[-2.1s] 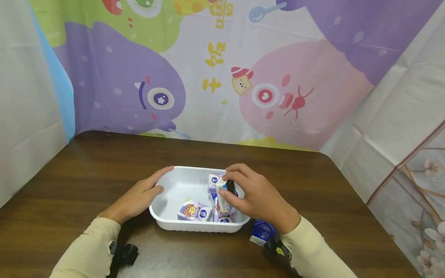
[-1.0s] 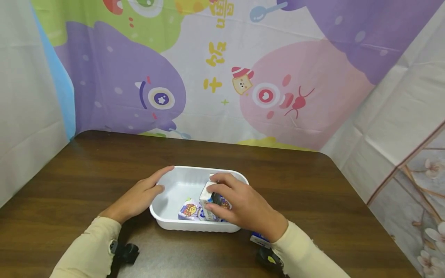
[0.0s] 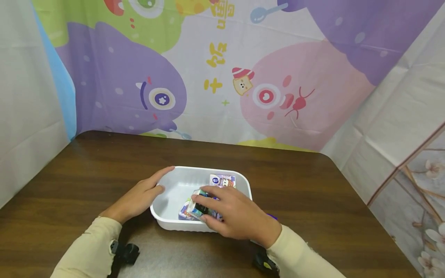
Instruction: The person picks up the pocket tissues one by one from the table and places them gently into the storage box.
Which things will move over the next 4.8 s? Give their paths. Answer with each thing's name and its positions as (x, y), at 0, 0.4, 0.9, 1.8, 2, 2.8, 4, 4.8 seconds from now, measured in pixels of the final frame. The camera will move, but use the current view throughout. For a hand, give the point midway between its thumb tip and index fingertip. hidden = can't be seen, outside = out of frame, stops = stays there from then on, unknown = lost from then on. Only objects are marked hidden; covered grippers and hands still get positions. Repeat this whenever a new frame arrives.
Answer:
right hand: (196, 205) (196, 208) (200, 209) (212, 200) (214, 199) (238, 188) (256, 199) (256, 207)

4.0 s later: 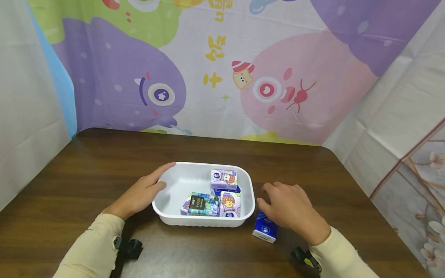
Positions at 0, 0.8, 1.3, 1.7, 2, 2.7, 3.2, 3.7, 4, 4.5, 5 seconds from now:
dark blue tissue pack: (266, 226) (266, 226) (266, 225) (266, 224) (267, 221) (266, 217) (266, 213) (266, 210) (265, 208) (266, 205) (264, 199)
right hand: (257, 194) (258, 202) (253, 202) (252, 205) (251, 204) (253, 203) (252, 197) (253, 195) (254, 194) (256, 189) (256, 185)

